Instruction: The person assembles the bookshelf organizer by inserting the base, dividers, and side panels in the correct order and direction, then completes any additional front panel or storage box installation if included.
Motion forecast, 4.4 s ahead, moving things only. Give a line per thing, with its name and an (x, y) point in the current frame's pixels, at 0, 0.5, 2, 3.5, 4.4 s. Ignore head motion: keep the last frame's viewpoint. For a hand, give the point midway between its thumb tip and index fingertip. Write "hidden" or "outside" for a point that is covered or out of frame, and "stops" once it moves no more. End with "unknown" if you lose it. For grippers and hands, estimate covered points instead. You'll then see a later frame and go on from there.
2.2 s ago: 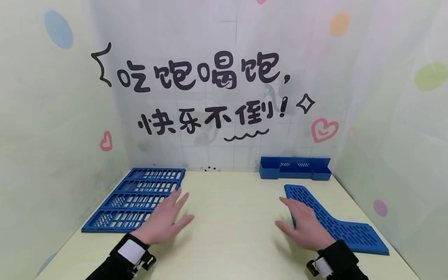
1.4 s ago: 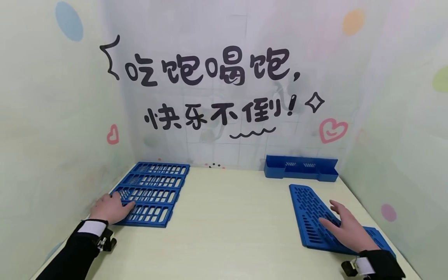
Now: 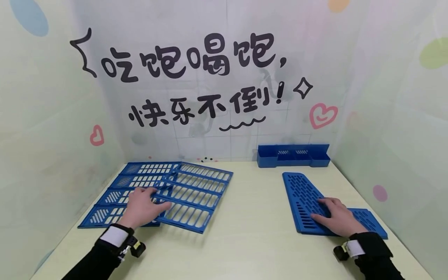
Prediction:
blue slotted base panel: (192, 195) (213, 205) (222, 211) (227, 216) (227, 216)
blue L-shaped divider panel: (310, 207) (308, 206) (312, 197) (268, 157) (265, 157)
left hand: (157, 196) (183, 215) (209, 220) (204, 211) (200, 207)
right hand: (308, 206) (308, 207) (320, 209) (277, 161) (272, 161)

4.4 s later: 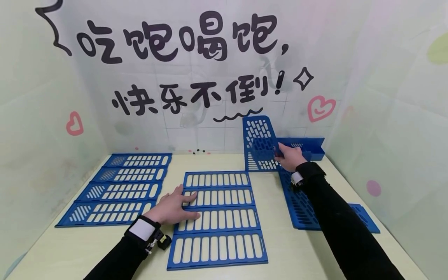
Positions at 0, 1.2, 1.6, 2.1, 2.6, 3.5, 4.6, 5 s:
blue L-shaped divider panel: (263, 152) (258, 154) (238, 156) (218, 153) (207, 154) (211, 153) stops
blue L-shaped divider panel: (305, 210) (305, 210) (305, 210) (305, 210) (305, 210) (305, 210) (310, 202) (312, 199)
right hand: (268, 156) (263, 157) (246, 161) (226, 163) (218, 164) (230, 151) (311, 205) (312, 205)

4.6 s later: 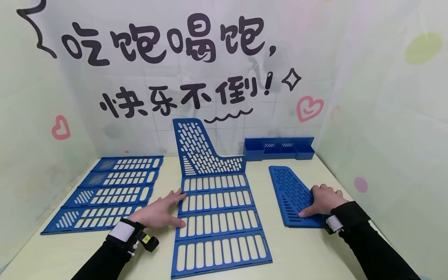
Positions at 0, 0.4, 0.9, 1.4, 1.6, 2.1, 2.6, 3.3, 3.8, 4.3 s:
blue L-shaped divider panel: (298, 201) (299, 198) (296, 189) (276, 162) (267, 165) (266, 167) (268, 166) (241, 173) (267, 169) (272, 169)
right hand: (301, 203) (302, 203) (299, 193) (284, 165) (276, 166) (275, 167) (275, 174) (251, 179) (277, 175) (281, 175)

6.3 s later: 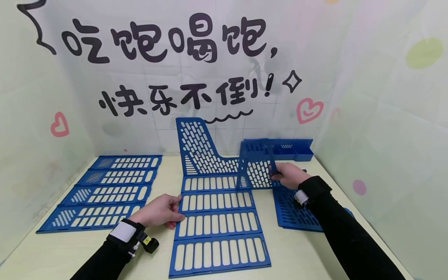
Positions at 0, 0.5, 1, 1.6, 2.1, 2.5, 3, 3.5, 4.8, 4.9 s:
blue L-shaped divider panel: (258, 170) (246, 168) (231, 172) (215, 174) (199, 170) (195, 171) (197, 166) stops
blue L-shaped divider panel: (292, 210) (292, 210) (292, 210) (292, 210) (292, 210) (292, 210) (292, 210) (296, 203) (294, 179) (286, 179)
left hand: (178, 216) (178, 209) (177, 209) (177, 213) (178, 211) (177, 206) (177, 204) stops
right hand: (265, 176) (251, 177) (239, 179) (225, 179) (210, 176) (208, 173) (265, 173) (297, 207) (291, 184) (285, 184)

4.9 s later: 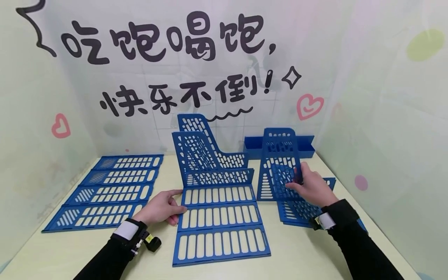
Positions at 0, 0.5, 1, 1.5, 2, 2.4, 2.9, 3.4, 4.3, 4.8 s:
blue L-shaped divider panel: (281, 173) (273, 178) (261, 180) (256, 179) (240, 182) (226, 185) (226, 182) (202, 186) (200, 172) (200, 172)
blue L-shaped divider panel: (298, 213) (298, 213) (298, 213) (298, 213) (298, 213) (298, 213) (298, 213) (298, 213) (298, 213) (299, 197)
left hand: (179, 200) (179, 200) (176, 209) (176, 208) (179, 203) (178, 205) (178, 207) (179, 211) (177, 201) (176, 197)
right hand: (286, 181) (278, 185) (273, 190) (269, 188) unknown

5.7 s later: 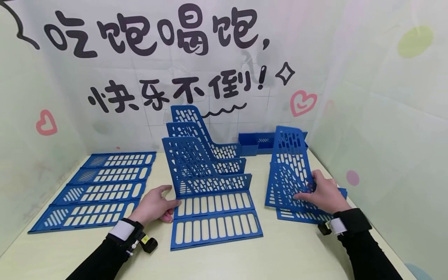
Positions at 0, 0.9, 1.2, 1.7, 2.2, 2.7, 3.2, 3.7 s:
blue L-shaped divider panel: (291, 177) (273, 186) (269, 190) (260, 190) (235, 194) (203, 200) (189, 199) (193, 198)
left hand: (170, 194) (171, 202) (169, 213) (169, 217) (168, 217) stops
right hand: (294, 189) (278, 195) (276, 199) (271, 199) (246, 200) (220, 203) (204, 204) (205, 198)

